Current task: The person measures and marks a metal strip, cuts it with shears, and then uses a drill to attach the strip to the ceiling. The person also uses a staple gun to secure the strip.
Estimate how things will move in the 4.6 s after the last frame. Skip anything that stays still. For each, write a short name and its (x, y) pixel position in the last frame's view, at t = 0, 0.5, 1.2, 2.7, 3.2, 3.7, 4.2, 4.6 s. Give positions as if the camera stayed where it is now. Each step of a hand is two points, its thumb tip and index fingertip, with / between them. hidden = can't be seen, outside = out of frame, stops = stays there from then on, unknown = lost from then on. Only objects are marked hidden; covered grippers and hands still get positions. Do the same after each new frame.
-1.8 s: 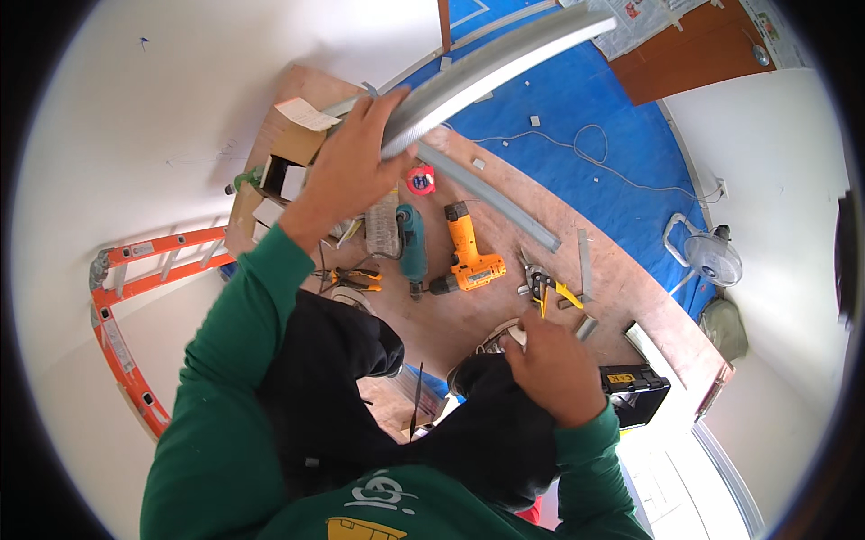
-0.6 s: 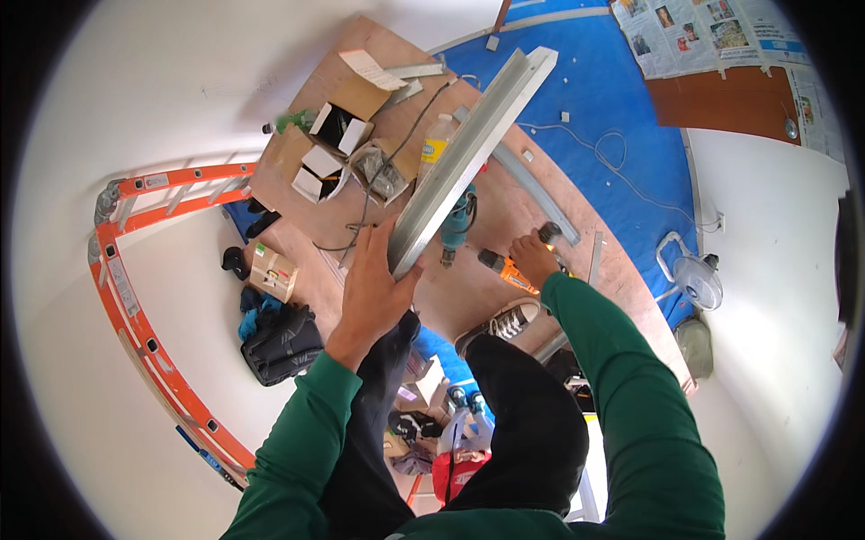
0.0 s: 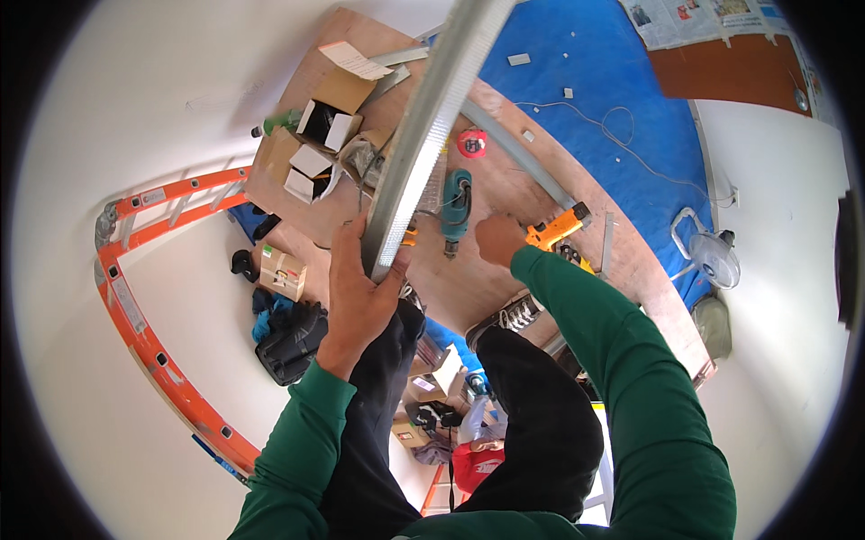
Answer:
long grey metal channel strip: (422, 142) (364, 129) (149, 340) hidden hidden hidden hidden hidden
teal corded electric drill: (456, 207) (456, 220) outside hidden hidden hidden hidden hidden
left hand: (408, 251)/(371, 211) (367, 257)/(332, 226) (201, 429)/(179, 403) unknown
right hand: (478, 245)/(481, 231) (441, 205)/(447, 205) outside/(494, 494) unknown

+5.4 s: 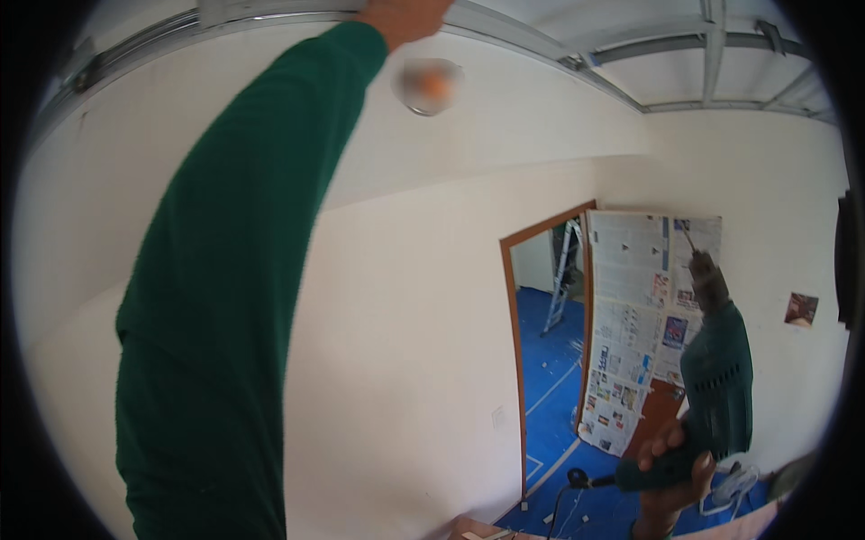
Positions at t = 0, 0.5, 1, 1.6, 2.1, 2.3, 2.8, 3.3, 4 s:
long grey metal channel strip: (419, 9) (445, 18) hidden hidden hidden (511, 473) outside outside outside
teal corded electric drill: (714, 389) (663, 318) (685, 315) (683, 328) (724, 373) (700, 427) outside outside outside
right hand: (709, 447)/(688, 414) (675, 360)/(643, 333) (699, 362)/(665, 333) (701, 375)/(666, 346) (734, 409)/(712, 387) (695, 452)/(689, 444) outside outside outside

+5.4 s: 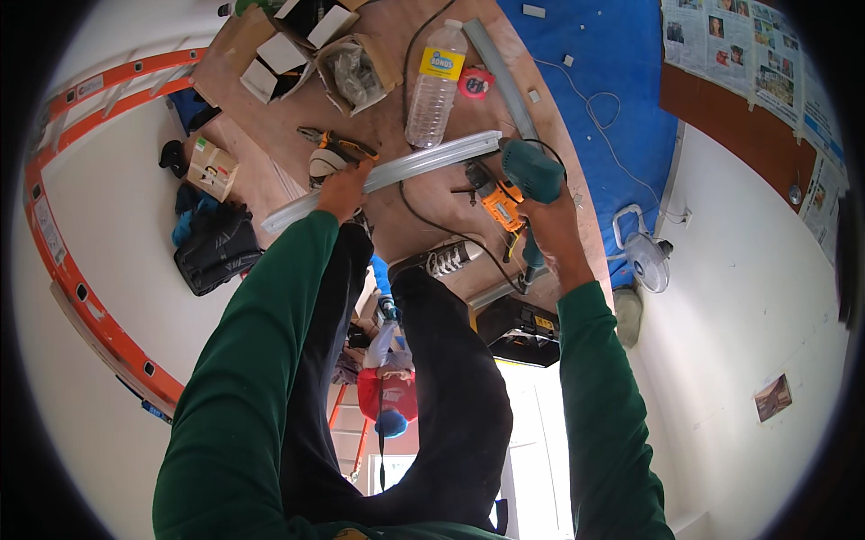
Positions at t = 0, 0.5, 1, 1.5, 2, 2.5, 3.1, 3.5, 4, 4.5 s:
long grey metal channel strip: (378, 177) (379, 169) (375, 171) (376, 153) (349, 147) (377, 184) (377, 174) (365, 153) stops
teal corded electric drill: (532, 175) (531, 170) (524, 165) (579, 254) (547, 254) (536, 192) (534, 184) stops
left hand: (364, 194)/(367, 165) (363, 191)/(365, 163) (360, 190)/(364, 160) (370, 188)/(355, 158) (357, 145)/(356, 134) (381, 174)/(383, 169) (386, 169)/(394, 172) (405, 173)/(385, 138) (392, 163)/(389, 131) (391, 164)/(390, 130)
right hand: (523, 204)/(533, 179) (517, 199)/(528, 177) (507, 189)/(520, 169) (554, 278)/(563, 256) (527, 277)/(534, 257) (517, 214)/(528, 201) (518, 206)/(528, 195) (516, 208)/(525, 187) stops

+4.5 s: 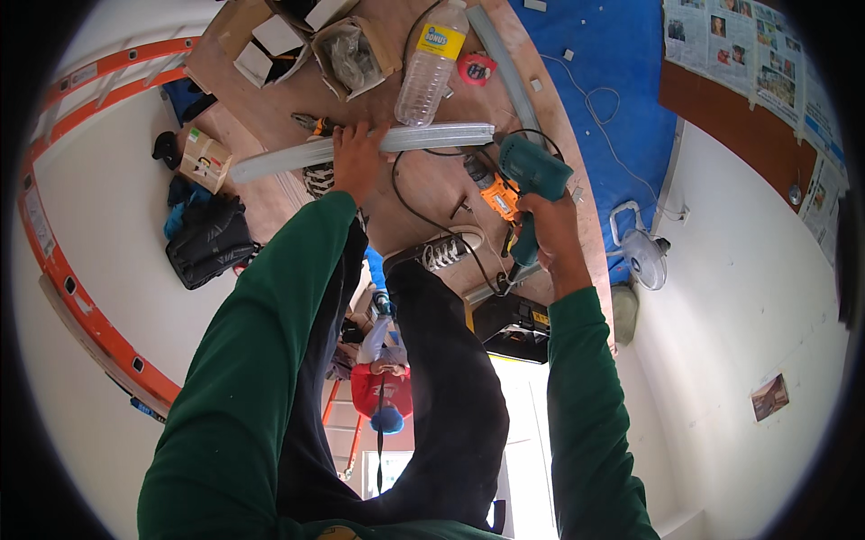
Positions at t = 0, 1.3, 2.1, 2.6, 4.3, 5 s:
long grey metal channel strip: (359, 143) (358, 144) (318, 222) (94, 343) hidden hidden
teal corded electric drill: (534, 171) (522, 175) (573, 385) hidden hidden hidden
left hand: (387, 157)/(387, 122) (389, 158)/(387, 123) (319, 260)/(303, 215) (110, 398)/(86, 342) unknown
right hand: (521, 201)/(528, 182) (507, 206)/(520, 183) (545, 430)/(571, 388) unknown

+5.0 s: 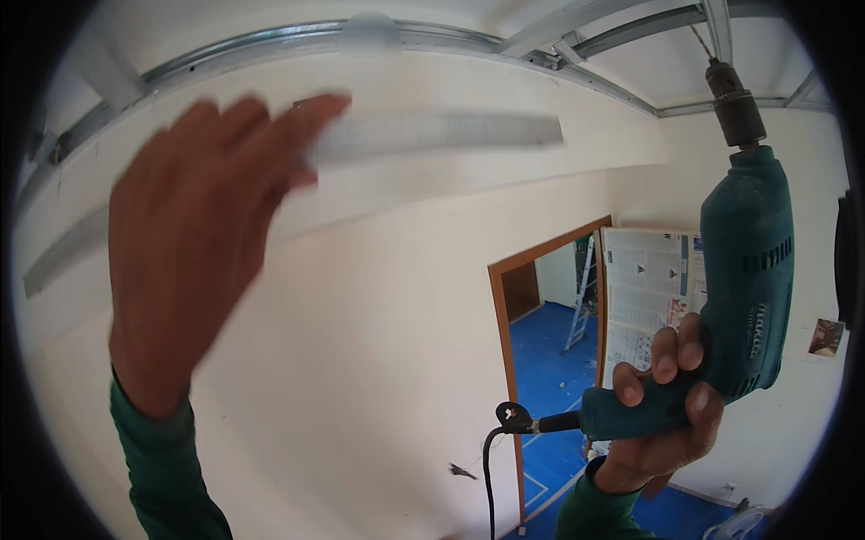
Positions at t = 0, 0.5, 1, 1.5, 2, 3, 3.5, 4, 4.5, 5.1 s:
long grey metal channel strip: (311, 144) (354, 26) (347, 29) (353, 24) (343, 22) (336, 27) (338, 24) stops
teal corded electric drill: (743, 290) (670, 241) (610, 223) (557, 162) (543, 155) (560, 150) (547, 154) (543, 155) (543, 150) (537, 147)
left hand: (273, 180)/(315, 110) (378, 29)/(389, 8) (383, 32)/(389, 8) (359, 48)/(360, 8) (385, 47)/(380, 20) (383, 46)/(369, 28) (388, 45)/(377, 26) (373, 45)/(357, 14) (363, 51)/(336, 20) (359, 52)/(331, 22)
right hand: (692, 394)/(707, 314) (649, 307)/(643, 258) (593, 268)/(584, 235) (541, 184)/(535, 166) (533, 181)/(527, 165) (545, 177)/(541, 162) (536, 177)/(531, 162) (526, 181)/(519, 163) (527, 173)/(518, 153) (518, 167)/(508, 152)

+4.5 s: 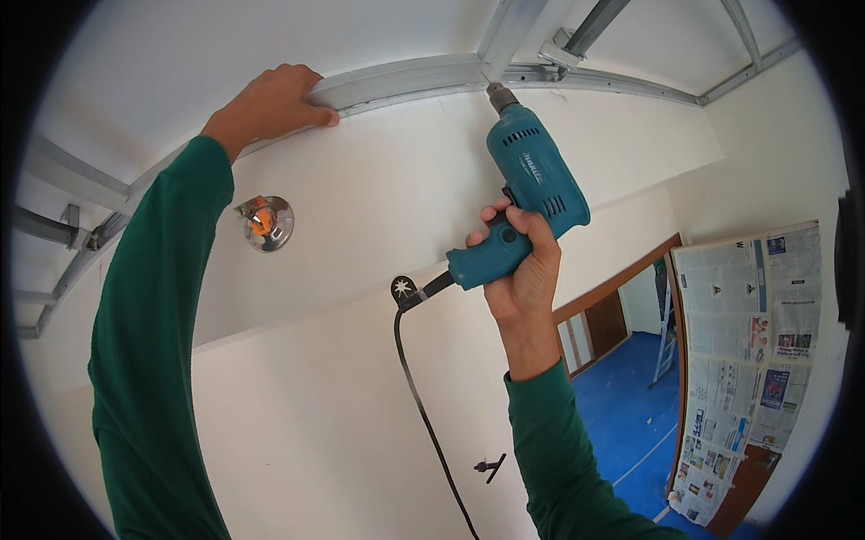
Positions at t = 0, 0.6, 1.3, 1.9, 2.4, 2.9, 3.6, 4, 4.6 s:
teal corded electric drill: (532, 178) (526, 176) (523, 176) (524, 176) (524, 174) (524, 176) (524, 157) (569, 241) (658, 413)
left hand: (333, 119)/(309, 94) (332, 120)/(306, 97) (338, 121)/(305, 100) (339, 118)/(306, 94) (339, 114)/(308, 85) (338, 114)/(307, 89) (337, 120)/(311, 92) (334, 113)/(316, 83) (342, 121)/(334, 82)
right hand: (513, 210)/(508, 187) (502, 205)/(497, 189) (493, 203)/(494, 183) (499, 202)/(497, 183) (498, 202)/(497, 183) (499, 199)/(498, 187) (507, 180)/(503, 165) (561, 280)/(554, 254) (639, 467)/(640, 435)

